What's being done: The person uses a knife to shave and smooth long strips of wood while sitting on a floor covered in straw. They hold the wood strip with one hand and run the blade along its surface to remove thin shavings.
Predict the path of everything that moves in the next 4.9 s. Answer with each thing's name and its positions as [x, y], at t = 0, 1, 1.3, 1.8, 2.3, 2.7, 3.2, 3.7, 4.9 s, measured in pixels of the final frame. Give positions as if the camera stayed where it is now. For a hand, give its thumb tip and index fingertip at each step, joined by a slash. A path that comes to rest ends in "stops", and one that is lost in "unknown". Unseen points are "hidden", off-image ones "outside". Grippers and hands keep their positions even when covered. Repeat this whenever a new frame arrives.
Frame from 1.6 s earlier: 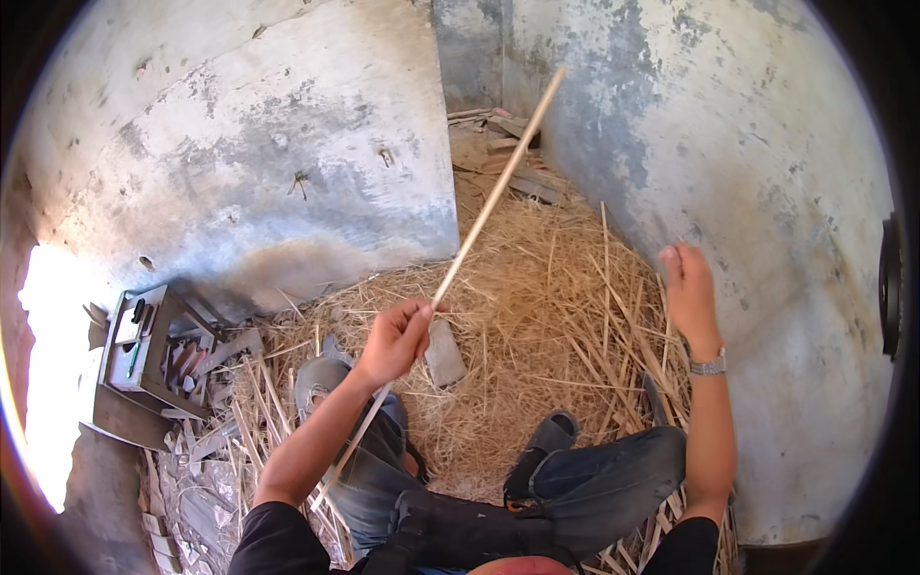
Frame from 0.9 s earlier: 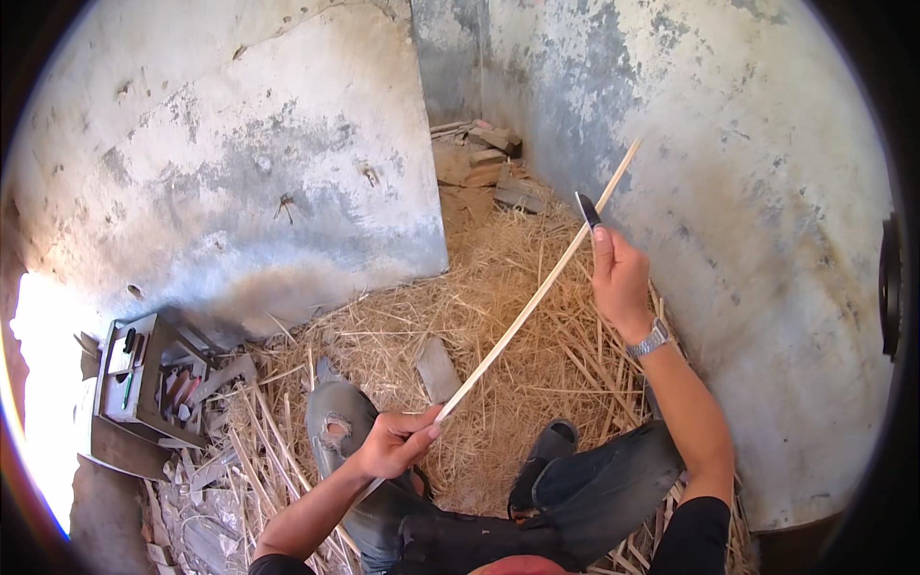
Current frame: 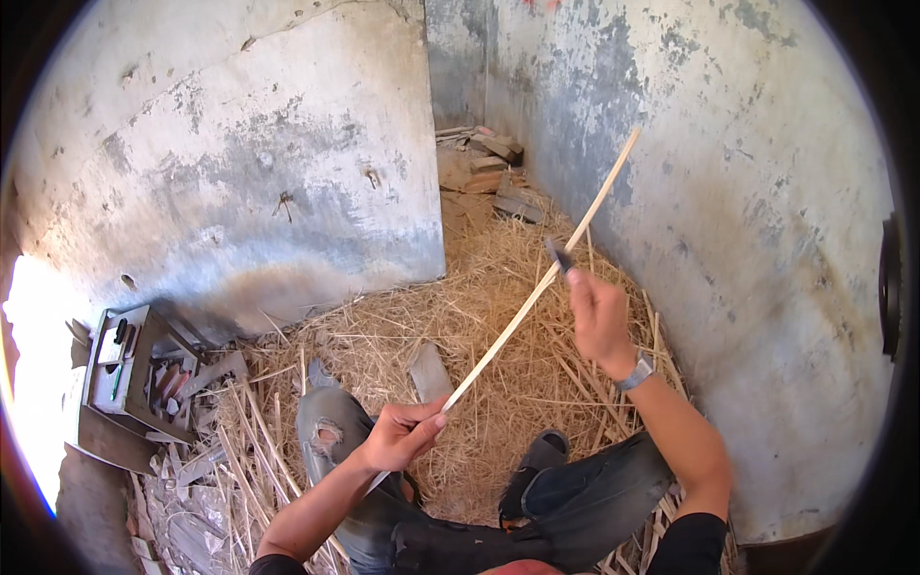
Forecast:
long thin wood strip: [510, 328] [523, 322] [493, 311] [505, 319] [482, 306] [494, 332] [439, 306] [509, 324] [486, 313]
small knife with pink handle: [562, 262] [565, 270] [515, 326] [574, 237] [509, 296] [523, 300] [480, 397] [549, 269] [473, 357]
left hand: [439, 422]/[457, 403] [468, 388]/[485, 369] [459, 370]/[477, 353] [474, 372]/[489, 348] [460, 353]/[481, 332] [489, 374]/[487, 337] [439, 338]/[445, 316] [474, 387]/[490, 362] [462, 363]/[483, 345]
right hand: [568, 285]/[570, 317] [574, 275]/[576, 301] [539, 320]/[544, 346] [576, 257]/[574, 288] [513, 315]/[517, 346] [507, 317]/[516, 329] [487, 390]/[486, 384] [560, 280]/[559, 300] [495, 351]/[506, 371]

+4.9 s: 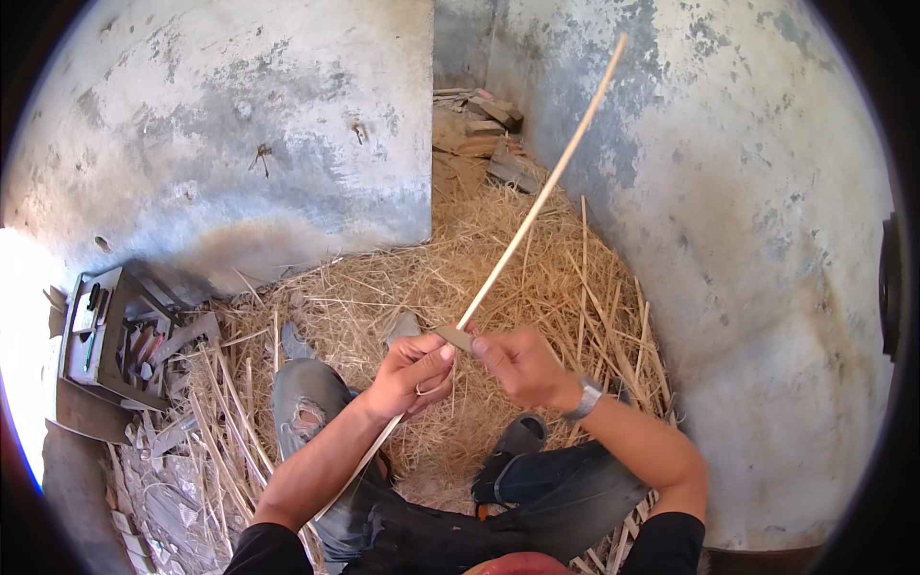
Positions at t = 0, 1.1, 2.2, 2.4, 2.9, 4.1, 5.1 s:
long thin wood strip: [482, 293] [443, 292] [477, 308] [483, 310] [489, 302] [474, 300] [456, 333]
small knife with pink handle: [463, 342] [527, 318] [497, 287] [497, 288] [511, 277] [478, 325] [537, 262]
left hand: [450, 350]/[475, 330] [429, 336]/[435, 302] [456, 358]/[476, 327] [459, 358]/[479, 327] [458, 361]/[475, 332] [452, 352]/[465, 324] [424, 378]/[450, 359]
right hand: [489, 339]/[498, 360] [515, 358]/[516, 354] [513, 292]/[520, 317] [505, 301]/[510, 322] [511, 295]/[507, 326] [487, 334]/[498, 344] [538, 274]/[540, 296]

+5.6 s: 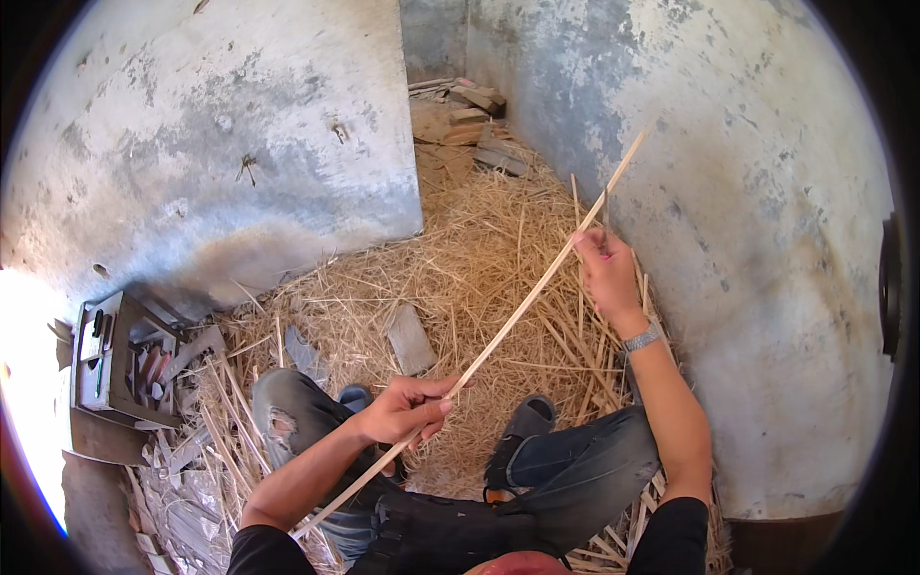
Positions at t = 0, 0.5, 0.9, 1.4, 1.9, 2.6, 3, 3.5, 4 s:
long thin wood strip: [496, 341] [430, 320] [404, 320] [427, 321] [434, 312] [441, 327] [466, 340] [429, 344] [443, 360]
small knife with pink handle: [605, 227] [447, 333] [421, 392] [452, 318] [441, 321] [640, 187] [516, 255] [456, 297] [569, 208]
left hand: [448, 403]/[470, 381] [427, 341]/[440, 325] [400, 333]/[415, 320] [416, 348]/[430, 321] [426, 352]/[435, 322] [422, 373]/[429, 333] [458, 378]/[470, 338] [425, 360]/[440, 327] [427, 388]/[447, 355]
right hand: [580, 233]/[577, 253] [472, 321]/[479, 319] [444, 364]/[447, 360] [454, 329]/[481, 326] [441, 328]/[480, 320] [636, 199]/[626, 215] [490, 271]/[491, 280] [460, 308]/[489, 309] [568, 217]/[572, 244]

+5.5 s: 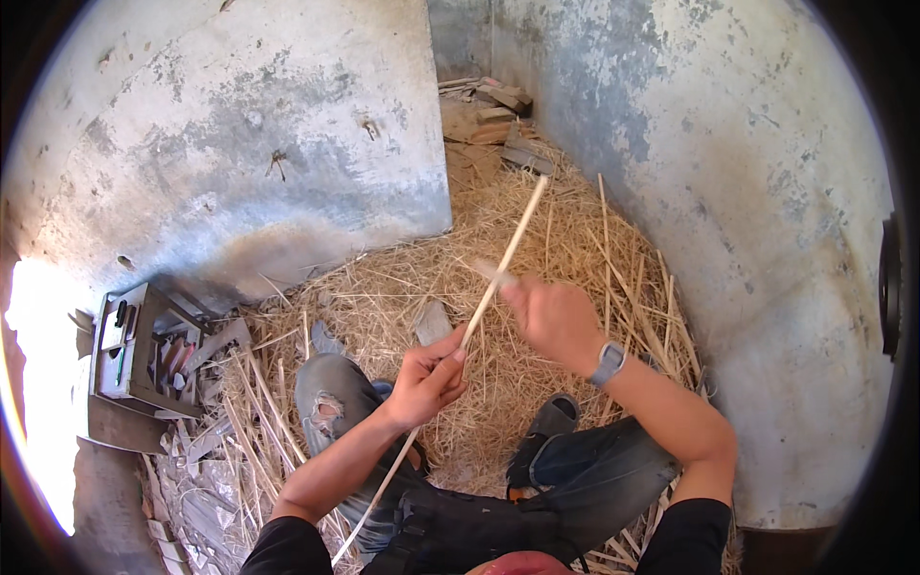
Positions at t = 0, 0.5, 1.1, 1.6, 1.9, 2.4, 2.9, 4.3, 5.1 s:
long thin wood strip: [464, 345] [467, 352] [458, 355] [471, 364] [477, 367] [452, 357] [458, 358] [452, 374] [455, 362]
small knife with pink handle: [497, 276] [526, 239] [553, 231] [614, 228] [629, 212] [730, 227] hidden [665, 196] [503, 270]
left hand: [459, 351]/[480, 340] [466, 361]/[478, 331] [448, 378]/[470, 347] [457, 386]/[479, 357] [466, 392]/[481, 358] [437, 374]/[466, 356] [451, 372]/[469, 343] [451, 397]/[460, 366] [451, 385]/[456, 349]
right hand: [506, 292]/[531, 304] [534, 248]/[556, 268] [562, 240]/[572, 269] [594, 209]/[586, 218] [602, 215]/[607, 237] [729, 189]/[730, 207] [591, 243]/[587, 271] [670, 209]/[671, 221] [510, 292]/[531, 298]

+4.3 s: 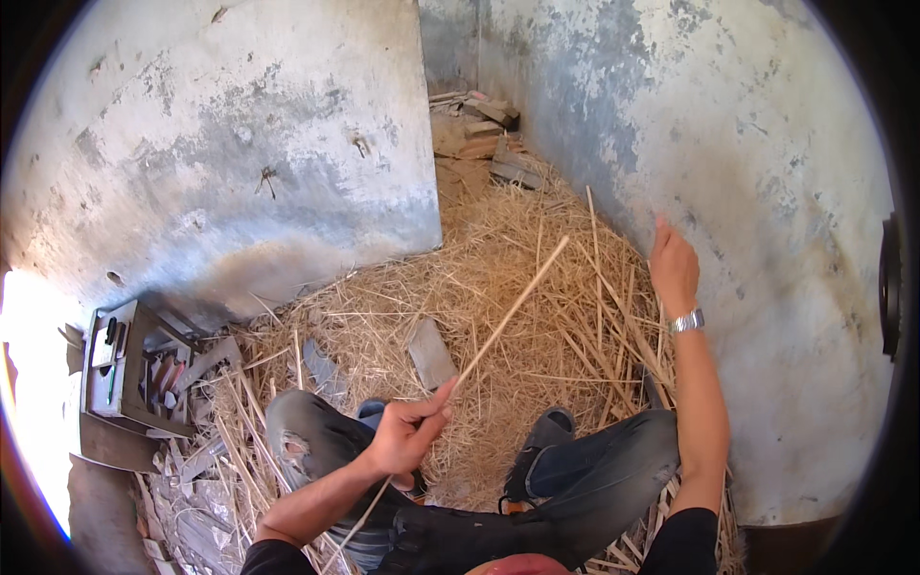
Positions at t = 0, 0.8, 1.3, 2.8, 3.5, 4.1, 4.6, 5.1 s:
long thin wood strip: [450, 394] [453, 382] [444, 374] [464, 386] [497, 424] [501, 447] [533, 445] [507, 440]
small knife with pink handle: [657, 210] [499, 289] [470, 336] [597, 268] [709, 281] [635, 349] [655, 358] [622, 370]
left hand: [450, 416]/[458, 385] [450, 405]/[453, 369] [442, 400]/[446, 362] [458, 403]/[477, 369] [407, 484]/[424, 457] [442, 496]/[457, 470] [470, 500]/[484, 475] [439, 492]/[440, 473]
right hand: [663, 222]/[663, 234] [507, 311]/[527, 316] [484, 343]/[500, 340] [567, 260]/[567, 268] [721, 235]/[691, 219] [599, 374]/[584, 371] [620, 362]/[617, 378] [590, 381]/[586, 393]

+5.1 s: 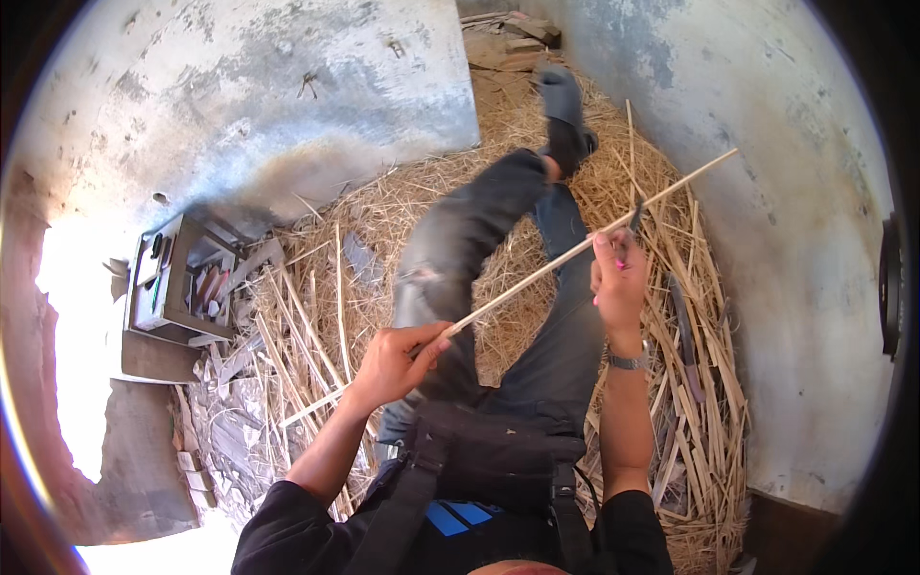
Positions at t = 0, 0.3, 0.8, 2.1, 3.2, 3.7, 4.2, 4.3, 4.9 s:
long thin wood strip: [515, 290] [473, 290] [479, 283] [473, 259] [484, 258] [484, 260] [484, 260] [486, 251] [483, 263]
small knife with pink handle: [631, 230] [524, 250] [527, 213] [494, 239] [470, 261] [503, 226] [504, 224] [473, 259] [528, 195]
left hand: [445, 343]/[448, 325] [434, 336]/[439, 319] [445, 324]/[448, 314] [462, 280]/[462, 275] [470, 277]/[472, 276] [476, 275]/[478, 275] [478, 275]/[476, 280] [471, 277]/[469, 283] [476, 279]/[471, 275]
right hand: [598, 237]/[595, 252] [533, 260]/[529, 271] [534, 229]/[533, 212] [510, 252]/[507, 248] [485, 272]/[479, 265] [516, 241]/[512, 233] [517, 239]/[521, 249] [492, 265]/[499, 275] [534, 207]/[538, 218]

